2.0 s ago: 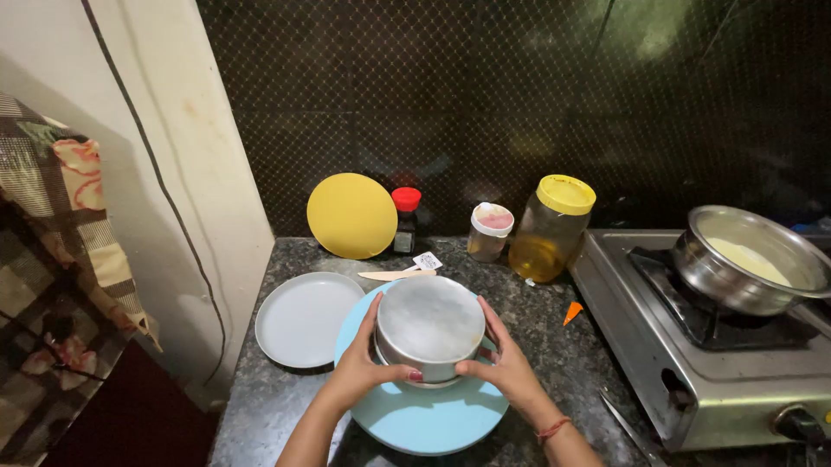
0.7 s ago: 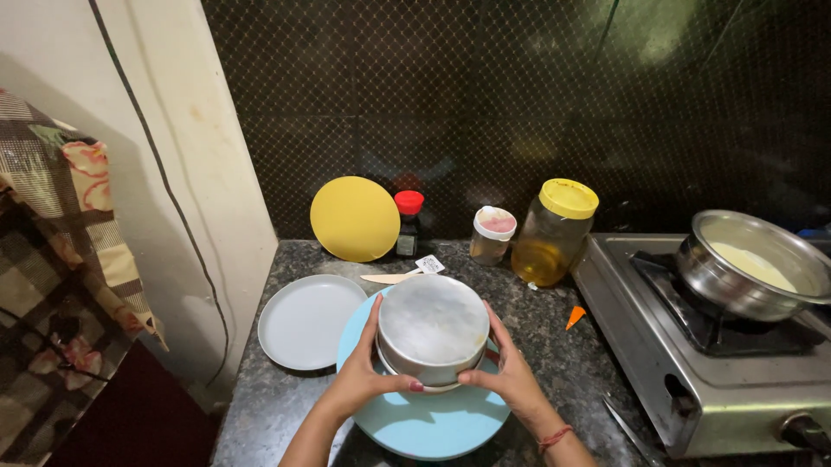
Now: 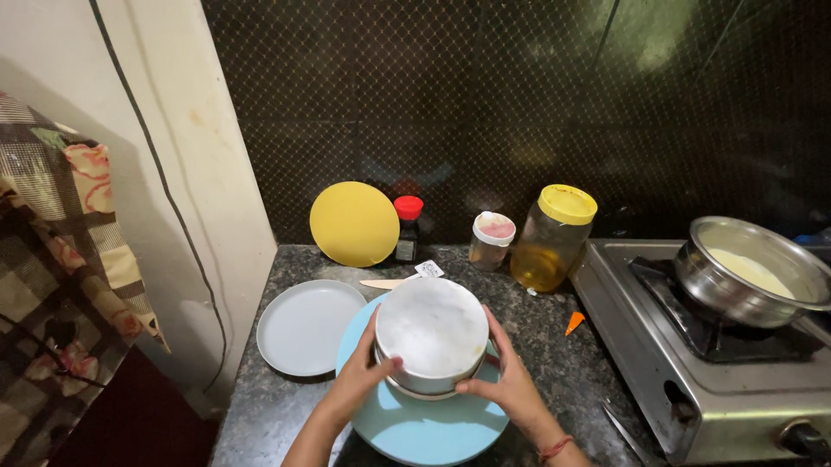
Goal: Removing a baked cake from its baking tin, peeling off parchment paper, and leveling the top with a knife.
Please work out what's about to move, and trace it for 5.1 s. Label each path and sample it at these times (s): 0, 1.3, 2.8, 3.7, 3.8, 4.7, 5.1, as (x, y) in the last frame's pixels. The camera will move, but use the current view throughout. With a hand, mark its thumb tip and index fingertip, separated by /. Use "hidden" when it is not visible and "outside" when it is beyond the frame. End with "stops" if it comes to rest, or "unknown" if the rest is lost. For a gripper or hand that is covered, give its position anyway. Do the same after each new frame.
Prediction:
left hand: (403, 362)/(380, 307) (364, 329)/(381, 323) (364, 338)/(379, 318) (364, 340)/(378, 315) (364, 340)/(378, 315) (365, 337)/(380, 313) (370, 346)/(370, 310)
right hand: (456, 390)/(483, 307) (450, 368)/(474, 300) (472, 330)/(471, 308) (468, 336)/(466, 314) (469, 335)/(466, 314) (471, 335)/(470, 320) (475, 342)/(474, 315)

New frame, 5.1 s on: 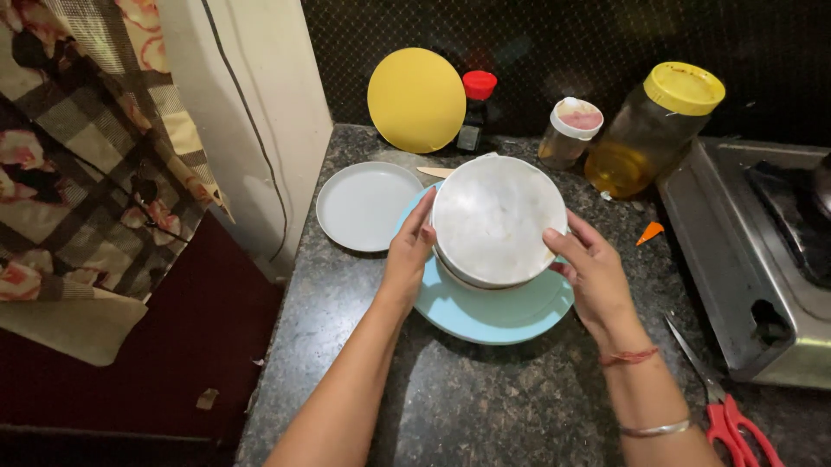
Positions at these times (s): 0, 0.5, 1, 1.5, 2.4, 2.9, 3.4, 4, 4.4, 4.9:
round metal baking tin: (497, 223) (547, 219) (669, 199) (623, 203) (627, 239) (629, 249) (628, 245) (631, 237) stops
left hand: (431, 225)/(431, 191) (412, 202)/(420, 185) (489, 284)/(455, 208) (492, 282)/(465, 217) (495, 269)/(469, 215) (495, 270)/(469, 217) (495, 270)/(470, 216) (496, 283)/(475, 222) stops
right hand: (549, 235)/(550, 207) (598, 255)/(585, 235) (674, 266)/(731, 242) (625, 263)/(679, 251) (619, 296)/(646, 271) (611, 302)/(628, 275) (615, 297)/(620, 279) (613, 285)/(612, 272) (622, 256)/(627, 235) (512, 274)/(512, 260)

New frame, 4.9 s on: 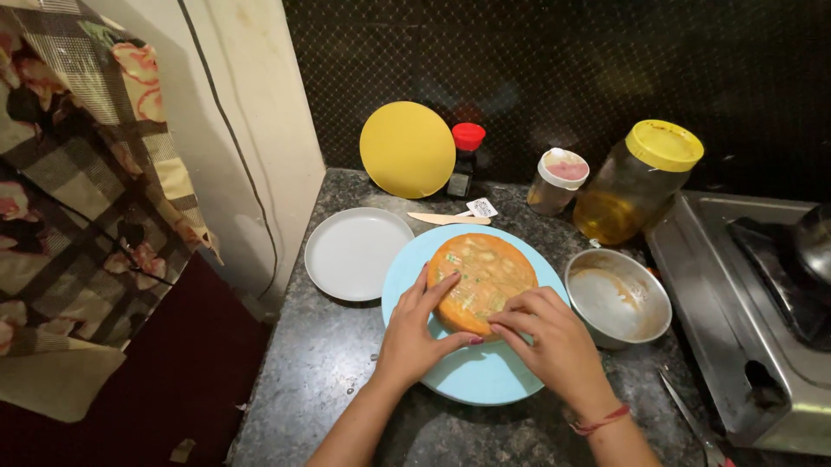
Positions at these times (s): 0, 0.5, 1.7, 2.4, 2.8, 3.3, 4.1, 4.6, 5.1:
left hand: (477, 344)/(455, 275) (476, 343)/(455, 275) (448, 307)/(457, 278) (441, 302)/(430, 271) (431, 298)/(419, 268) (424, 294)/(418, 268) (427, 280)/(419, 257) (429, 281)/(421, 257) (437, 280)/(423, 255)
right hand: (496, 332)/(495, 318) (490, 324)/(498, 315) (462, 313)/(473, 305) (464, 308)/(474, 302) (457, 309)/(464, 302) (455, 305)/(463, 302) (451, 309)/(459, 297) (451, 305)/(460, 290) (465, 293)/(474, 286)

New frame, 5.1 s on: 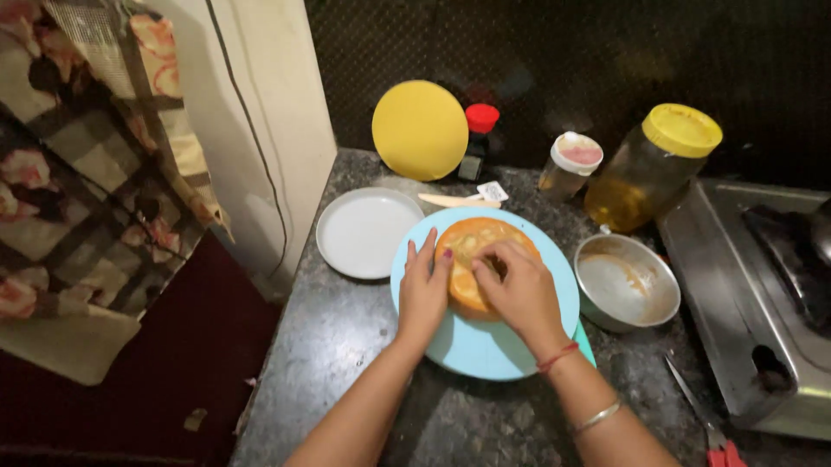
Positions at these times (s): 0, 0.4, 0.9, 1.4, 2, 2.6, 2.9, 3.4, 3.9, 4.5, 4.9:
round parchment paper liner: (483, 250) (482, 242) (479, 245) (479, 244) (484, 245) (488, 250) (493, 248) (506, 241) (518, 239) stops
left hand: (446, 254)/(433, 230) (449, 257)/(436, 231) (443, 258)/(435, 236) (444, 261)/(434, 237) (441, 261)/(434, 238) (444, 258)/(435, 237) (442, 246)/(440, 229) (441, 261)/(434, 241) (444, 268)/(433, 246) (459, 229)/(467, 220) (459, 226)/(468, 217)
right hand: (475, 265)/(483, 259) (477, 252)/(487, 246) (476, 256)/(487, 251) (477, 255)/(487, 251) (485, 243)/(497, 242) (501, 236)/(502, 240) (507, 233)/(511, 234) (531, 220)/(535, 223) (550, 216)/(550, 217) (532, 223)/(556, 211) (534, 222)/(550, 206)

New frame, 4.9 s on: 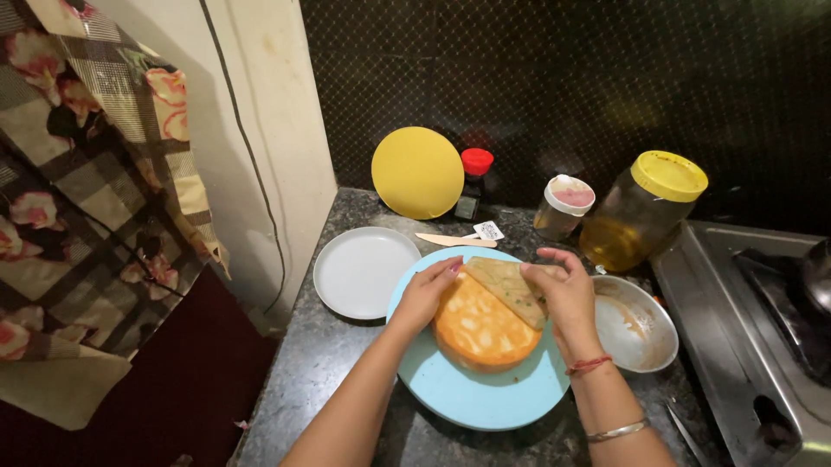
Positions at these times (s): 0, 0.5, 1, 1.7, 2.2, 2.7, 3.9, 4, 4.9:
round parchment paper liner: (510, 285) (521, 286) (527, 286) (545, 284) (583, 283) (592, 295) (593, 317) (593, 317) (592, 324)
left hand: (453, 271)/(461, 262) (442, 271)/(447, 264) (452, 278)/(458, 272) (452, 299)/(440, 281) (461, 305)/(430, 279) (460, 306)/(429, 280) (461, 308)/(431, 281) (461, 307)/(432, 281) (453, 298)/(423, 281)
right hand: (525, 268)/(540, 252) (531, 272)/(544, 258) (546, 271)/(558, 262) (578, 273)/(590, 268) (610, 271)/(625, 250) (617, 298)/(601, 279) (618, 303)/(625, 309) (621, 302)/(626, 305) (553, 303)/(549, 299)

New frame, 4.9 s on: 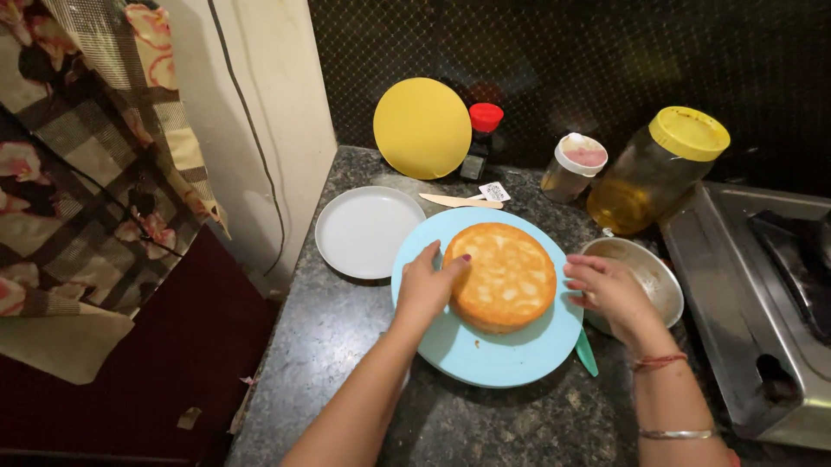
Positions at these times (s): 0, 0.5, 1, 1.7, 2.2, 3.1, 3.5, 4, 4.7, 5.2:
round golden cake: (500, 276) (497, 273) (502, 275) (503, 229) (500, 273) (494, 278) (495, 284) stops
left hand: (466, 261)/(434, 243) (480, 251)/(458, 253) (479, 273)/(454, 234) (460, 250)/(473, 199) (454, 276)/(469, 249) (434, 285)/(429, 269) (437, 264)/(440, 252) (430, 240)/(439, 225) (443, 239)/(457, 229) (456, 242)/(463, 229)
right hand: (570, 267)/(565, 262) (534, 264)/(528, 271) (535, 278)/(533, 268) (549, 250)/(551, 203) (549, 299)/(545, 255) (556, 312)/(543, 309) (555, 319)/(551, 314) (472, 282)/(459, 248) (497, 259)/(491, 231) (537, 285)/(539, 250)

